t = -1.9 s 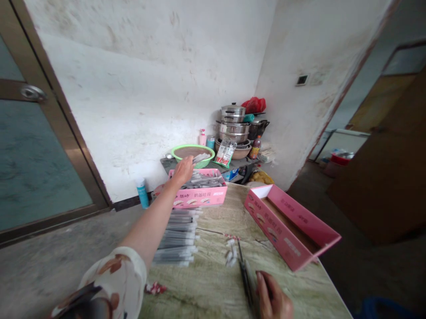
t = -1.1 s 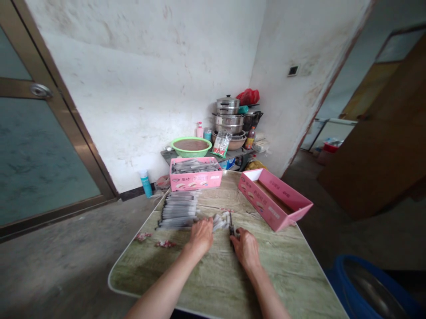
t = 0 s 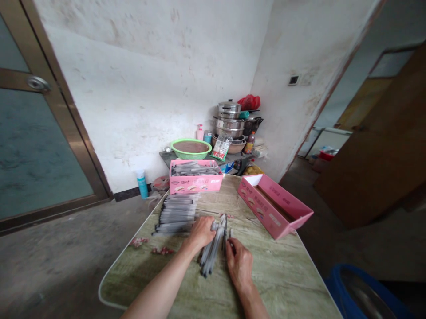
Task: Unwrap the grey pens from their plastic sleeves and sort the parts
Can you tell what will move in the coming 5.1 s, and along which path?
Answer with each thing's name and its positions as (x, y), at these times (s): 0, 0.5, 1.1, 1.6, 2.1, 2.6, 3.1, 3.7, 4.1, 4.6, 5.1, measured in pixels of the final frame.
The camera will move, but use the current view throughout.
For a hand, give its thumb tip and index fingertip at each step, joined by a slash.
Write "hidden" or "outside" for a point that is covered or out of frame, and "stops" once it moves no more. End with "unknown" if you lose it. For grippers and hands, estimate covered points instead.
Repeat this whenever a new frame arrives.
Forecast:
left hand: (212, 231)/(214, 227) (220, 208)/(220, 200) (218, 211)/(220, 211) (218, 211)/(218, 213) (218, 210)/(217, 213) (217, 211)/(216, 213) (217, 211)/(216, 213) (217, 211)/(216, 213) (218, 211)/(216, 213) (217, 210)/(215, 213) (215, 208)/(213, 211)
right hand: (229, 242)/(226, 242) (241, 241)/(233, 251) (236, 239)/(232, 254) (236, 239)/(230, 249) (233, 239)/(229, 249) (232, 239)/(230, 252) (230, 240)/(231, 251) (233, 239)/(230, 253) (231, 240)/(232, 245) (232, 241)/(231, 248) (231, 244)/(230, 248)

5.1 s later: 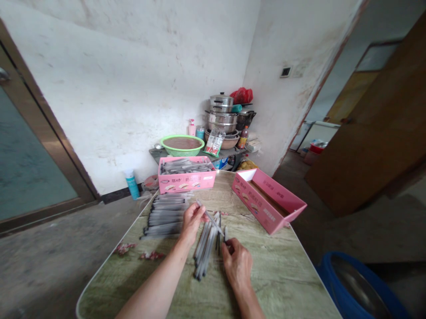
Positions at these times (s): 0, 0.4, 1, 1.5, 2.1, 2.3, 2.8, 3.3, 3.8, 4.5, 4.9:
translucent grey pen: (212, 220) (215, 224) (189, 205) (224, 230) (222, 233) (223, 244) (225, 238) (222, 240) (226, 254) (227, 241) (234, 242)
left hand: (207, 207)/(205, 210) (210, 210)/(207, 214) (188, 199)/(188, 202) (223, 222)/(224, 223) (215, 214)/(217, 218) (219, 220)/(221, 224) (222, 223)/(221, 227) (222, 225)/(221, 230) (223, 224)/(223, 230) (214, 213)/(215, 218) (216, 215)/(216, 220)
right hand: (225, 244)/(224, 248) (224, 242)/(223, 241) (230, 252)/(230, 262) (233, 247)/(228, 250) (228, 249)/(225, 257) (227, 247)/(218, 257) (227, 249)/(224, 258) (226, 251)/(221, 265) (229, 245)/(217, 253) (232, 248)/(232, 254) (238, 249)/(238, 252)

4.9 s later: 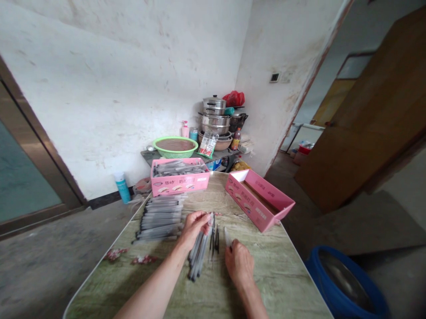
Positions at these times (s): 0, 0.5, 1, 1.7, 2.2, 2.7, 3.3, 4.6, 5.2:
translucent grey pen: (228, 241) (253, 252) stops
translucent grey pen: hidden hidden hidden hidden (209, 231) (208, 230) (208, 221) stops
left hand: (210, 215)/(210, 221) (217, 221)/(218, 224) (212, 217)/(213, 211) (210, 219)/(212, 211) (210, 221)/(214, 215) (208, 215)/(209, 216) (201, 208)/(201, 210) stops
right hand: (232, 248)/(232, 251) (259, 248)/(260, 253) (241, 241)/(241, 247) (205, 244)/(208, 247) (208, 244)/(207, 244) (209, 241)/(207, 248) (224, 228)/(216, 241) (221, 229)/(215, 239) (217, 234)/(218, 242)

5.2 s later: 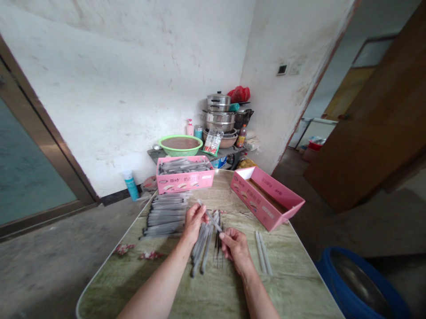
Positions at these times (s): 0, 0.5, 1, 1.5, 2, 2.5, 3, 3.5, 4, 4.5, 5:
translucent grey pen: (211, 218) (211, 218) (211, 218) (209, 217) (212, 219) (182, 212) (222, 229) (224, 231) (233, 229) (253, 240) (255, 245)
left hand: (206, 207)/(206, 211) (206, 208)/(205, 211) (206, 207)/(206, 211) (204, 206)/(203, 211) (207, 208)/(206, 211) (179, 196)/(180, 200) (220, 217)/(221, 219) (219, 215)/(225, 218) (207, 207)/(210, 210) (219, 226)/(219, 223) (213, 216)/(216, 216)
right hand: (221, 232)/(223, 240) (225, 229)/(219, 238) (223, 231)/(222, 240) (231, 237)/(232, 243) (230, 235)/(227, 242) (237, 243)/(241, 251) (237, 228)/(231, 240) (226, 231)/(217, 241) (233, 228)/(230, 235) (253, 243)/(255, 245) (249, 239)/(250, 241)

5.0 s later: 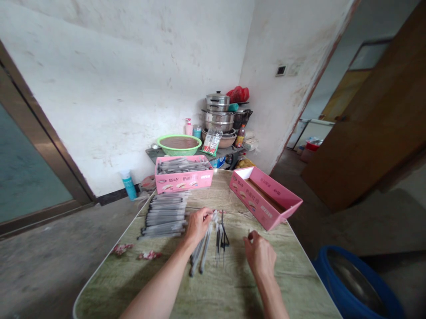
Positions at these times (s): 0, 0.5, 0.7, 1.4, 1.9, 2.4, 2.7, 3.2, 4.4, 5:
translucent grey pen: (206, 247) (210, 242) (210, 238) (212, 217) (211, 216) (211, 216) (211, 216) (211, 216) (211, 216) (207, 212)
left hand: (213, 216)/(215, 215) (207, 212)/(210, 211) (209, 212)/(210, 213) (212, 211)/(213, 213) (212, 211)/(212, 215) (212, 211)/(212, 214) (212, 211)/(212, 214) (212, 211)/(212, 214) (212, 210)/(212, 214) (205, 206)/(204, 209)
right hand: (247, 239)/(249, 241) (210, 256)/(211, 252) (215, 253)/(213, 254) (226, 229)/(217, 240) (221, 233)/(222, 244) (222, 231)/(222, 241) (221, 232)/(222, 242) (224, 229)/(218, 238) (222, 232)/(223, 244) (233, 238)/(234, 245)

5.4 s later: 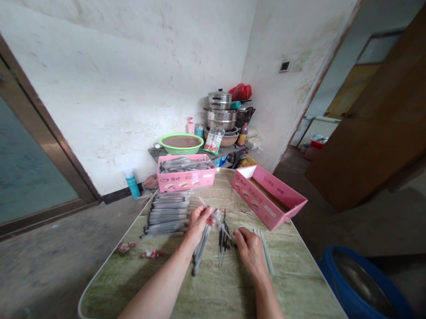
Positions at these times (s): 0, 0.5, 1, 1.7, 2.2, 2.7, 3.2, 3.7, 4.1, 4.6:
translucent grey pen: (215, 217) (204, 208) (212, 213) (219, 228) (222, 231) (224, 239) (223, 230) (224, 231) (225, 237) (239, 245)
thin black pen refill: hidden (234, 244) (245, 236) (235, 231) (235, 231) (235, 231) (235, 231) (235, 231) (235, 231) hidden
left hand: (213, 208)/(213, 212) (205, 204)/(205, 208) (214, 209)/(214, 210) (215, 210)/(221, 212) (219, 215)/(222, 220) (218, 214)/(221, 220) (220, 215)/(222, 221) (221, 215)/(223, 221) (219, 214)/(223, 221) (218, 212)/(217, 220)
right hand: (236, 232)/(236, 243) (242, 258)/(248, 271) (251, 249)/(251, 255) (222, 243)/(223, 255) (227, 240)/(221, 253) (228, 235)/(217, 244) (225, 240)/(223, 250) (226, 242)/(224, 252) (231, 234)/(220, 243) (241, 248)/(240, 256)

